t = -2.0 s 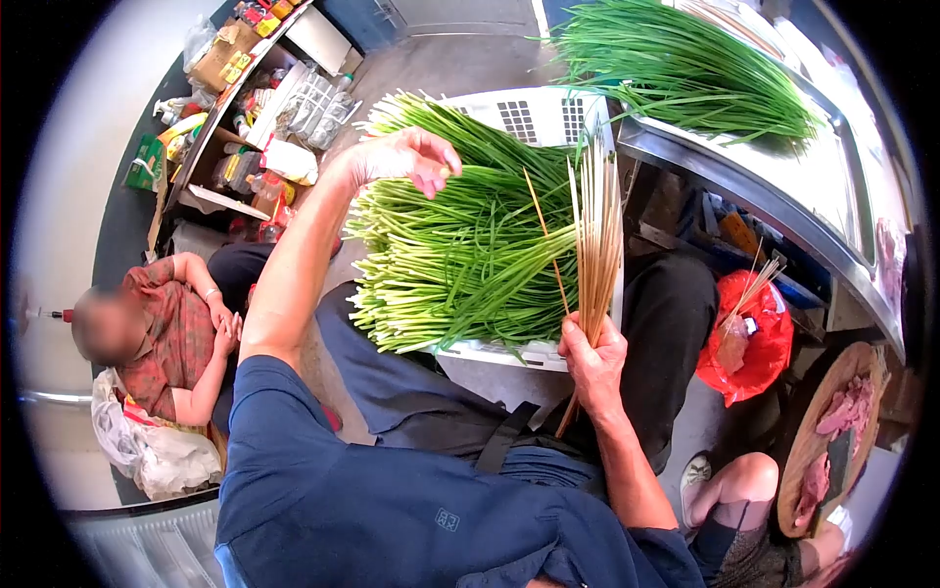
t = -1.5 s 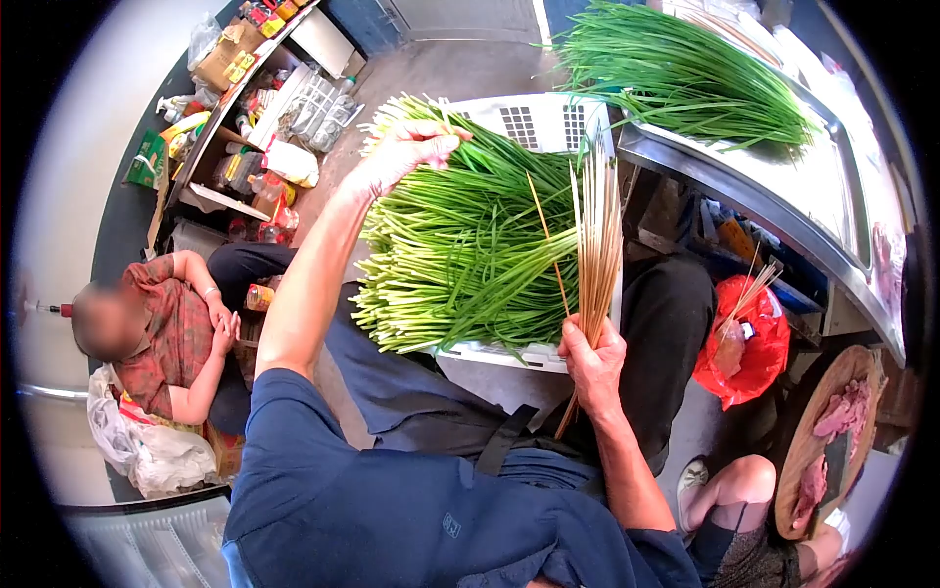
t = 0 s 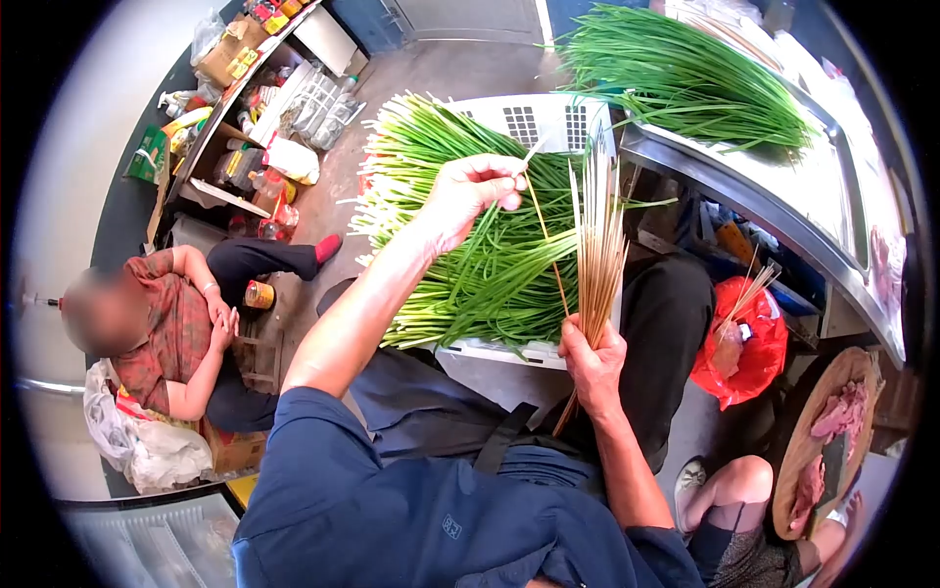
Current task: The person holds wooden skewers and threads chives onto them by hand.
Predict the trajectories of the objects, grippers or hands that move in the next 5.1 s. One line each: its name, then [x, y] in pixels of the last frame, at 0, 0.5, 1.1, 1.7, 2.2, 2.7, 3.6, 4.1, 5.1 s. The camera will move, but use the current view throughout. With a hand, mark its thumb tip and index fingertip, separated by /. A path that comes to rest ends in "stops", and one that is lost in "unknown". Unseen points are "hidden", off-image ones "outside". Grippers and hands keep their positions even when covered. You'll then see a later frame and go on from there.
bundle of wooden skewers: [598, 268] [595, 269] [594, 268] [593, 267] [615, 269] [626, 275] [613, 272] [612, 272] [603, 279]
wooden skewer threaded with chives: [552, 253] [547, 252] [548, 254] [544, 254] [569, 259] [582, 261] [569, 261] [568, 262] [568, 312]
chive stalk: [492, 210] [504, 209] [505, 212] [509, 228] [570, 182] [580, 171] [530, 214] [528, 218] [531, 300]
left hand: [514, 181]/[523, 166] [512, 174]/[517, 162] [518, 178]/[524, 171] [528, 204]/[534, 203] [592, 192]/[598, 182] [627, 192]/[620, 184] [550, 184]/[557, 174] [548, 189]/[554, 184] [568, 304]/[571, 301]

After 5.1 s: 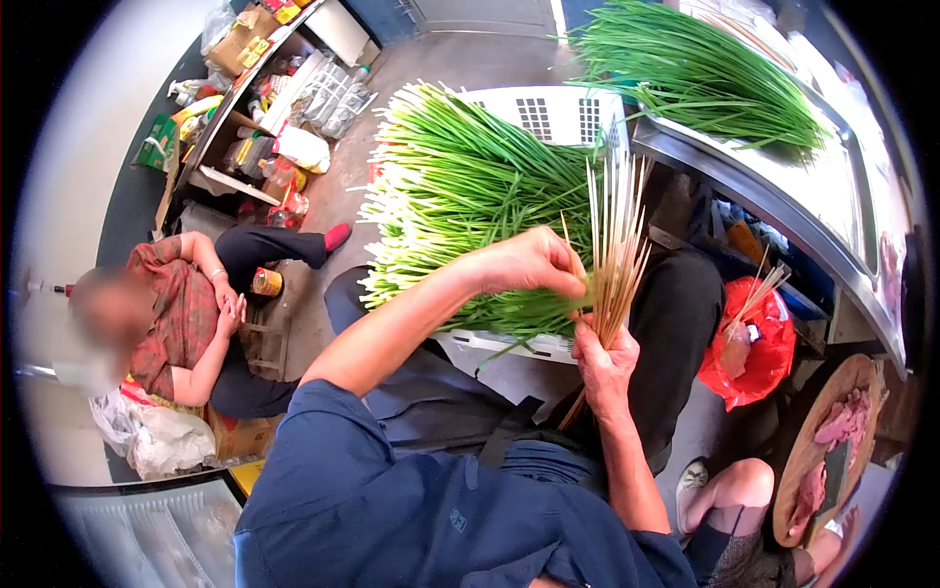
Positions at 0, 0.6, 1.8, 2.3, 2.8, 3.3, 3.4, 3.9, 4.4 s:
chive stalk: hidden hidden [486, 148] [519, 191] [539, 232] stops
left hand: [578, 296]/[580, 293] [439, 176]/[440, 174] [479, 131]/[476, 125] [535, 148]/[541, 142] [554, 207]/[560, 196] [554, 208]/[557, 195] [554, 211]/[557, 197] [552, 210]/[553, 198] [544, 204]/[548, 205]

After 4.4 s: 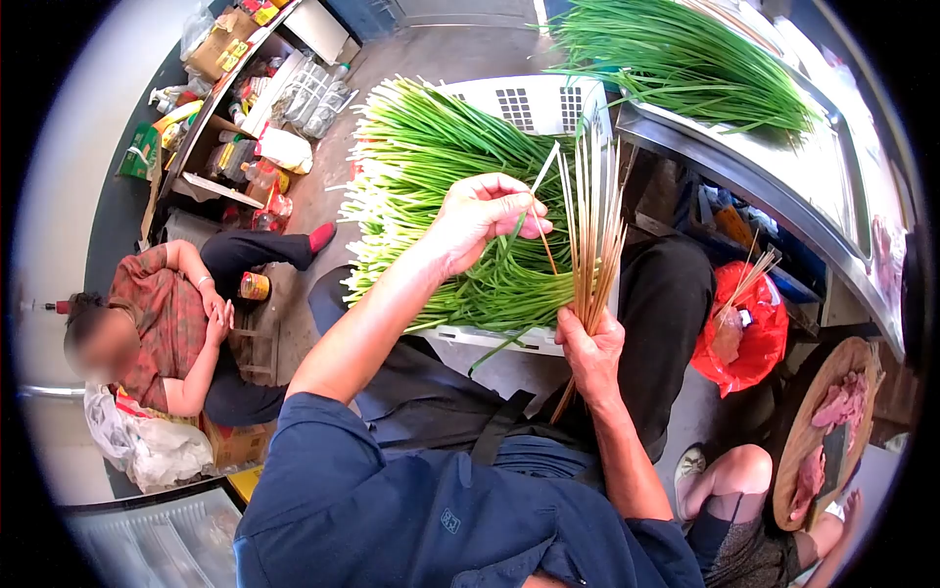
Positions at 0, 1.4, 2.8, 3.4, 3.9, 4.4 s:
chive stalk: hidden hidden [523, 216] [524, 222] [520, 235] hidden
left hand: [525, 195]/[529, 196] [417, 164]/[412, 163] [537, 194]/[542, 184] [534, 199]/[537, 191] [533, 214]/[534, 210] [460, 184]/[457, 181]

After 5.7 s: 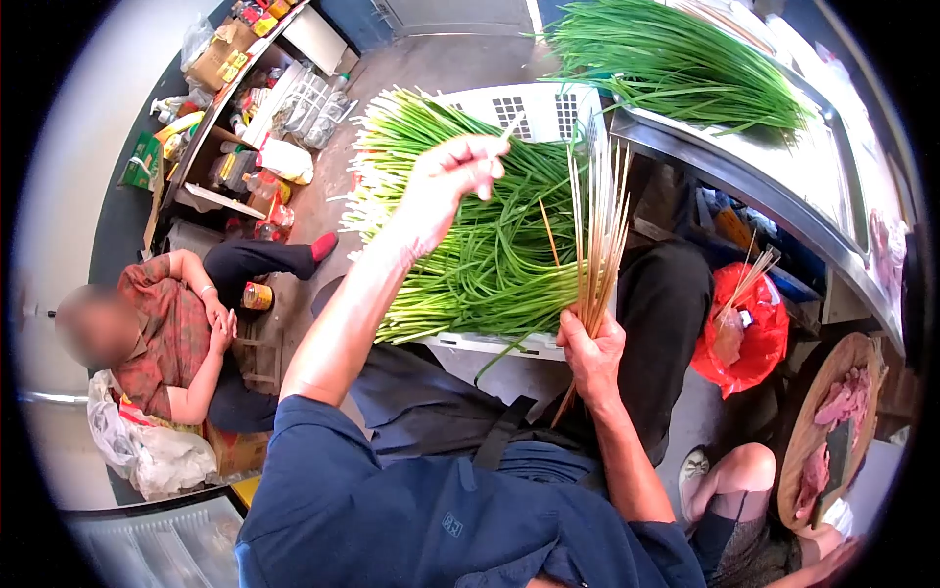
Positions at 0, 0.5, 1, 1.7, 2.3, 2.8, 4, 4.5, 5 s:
chive stalk: [473, 179] [503, 226] [506, 226] [505, 239] hidden hidden hidden hidden hidden
chive stalk: hidden hidden hidden hidden hidden hidden [395, 145] [500, 212] [513, 224]
left hand: [493, 160]/[504, 150] [520, 192]/[532, 187] [525, 196]/[535, 191] [526, 209]/[532, 210] [409, 196]/[405, 191] [409, 181]/[405, 176] [346, 80]/[359, 66] [519, 196]/[525, 180] [531, 197]/[539, 185]

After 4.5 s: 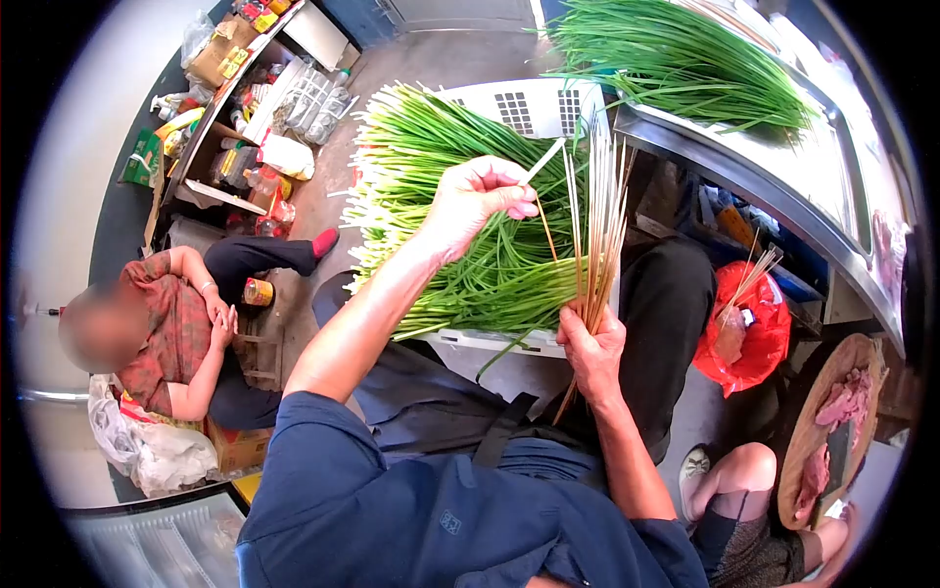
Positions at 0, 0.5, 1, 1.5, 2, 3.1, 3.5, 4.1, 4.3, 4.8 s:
chive stalk: [502, 209] [515, 221] [516, 226] [513, 229] hidden hidden hidden hidden hidden hidden
chive stalk: hidden hidden hidden hidden hidden hidden [434, 147] [511, 204] [517, 215] [513, 218]
left hand: [521, 192]/[527, 176] [533, 194]/[541, 182] [534, 200]/[538, 191] [531, 201]/[540, 199] [471, 196]/[471, 192] [438, 221]/[453, 204] [417, 137]/[423, 137] [531, 193]/[539, 180] stops

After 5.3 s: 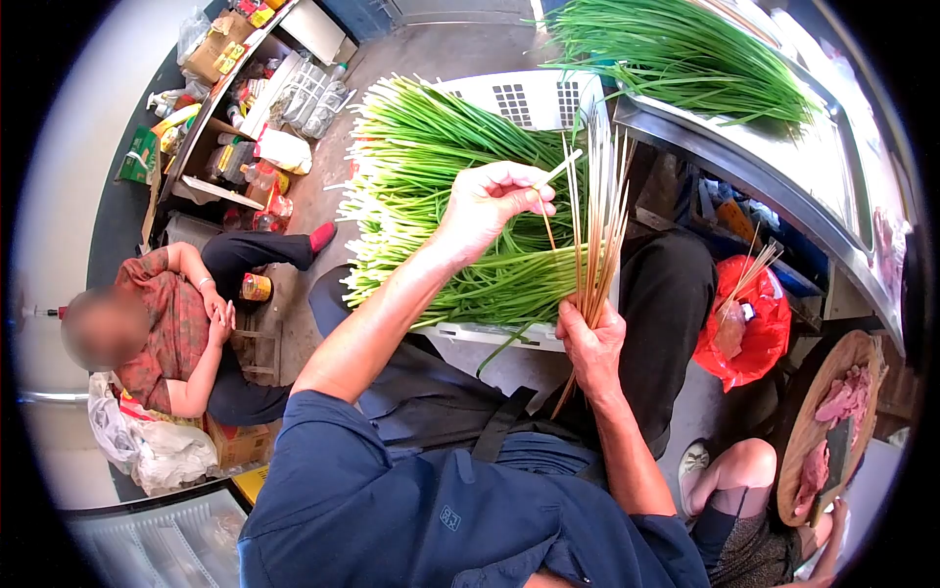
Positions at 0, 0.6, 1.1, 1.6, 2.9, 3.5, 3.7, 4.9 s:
chive stalk: [515, 212] [529, 251] hidden hidden hidden hidden hidden hidden
chive stalk: hidden hidden hidden hidden [507, 195] [519, 205] [519, 208] [522, 213]
left hand: [536, 195]/[544, 182] [553, 238]/[558, 191] [430, 185]/[430, 181] [404, 186]/[404, 180] [525, 179]/[532, 170] [537, 184]/[548, 174] stops

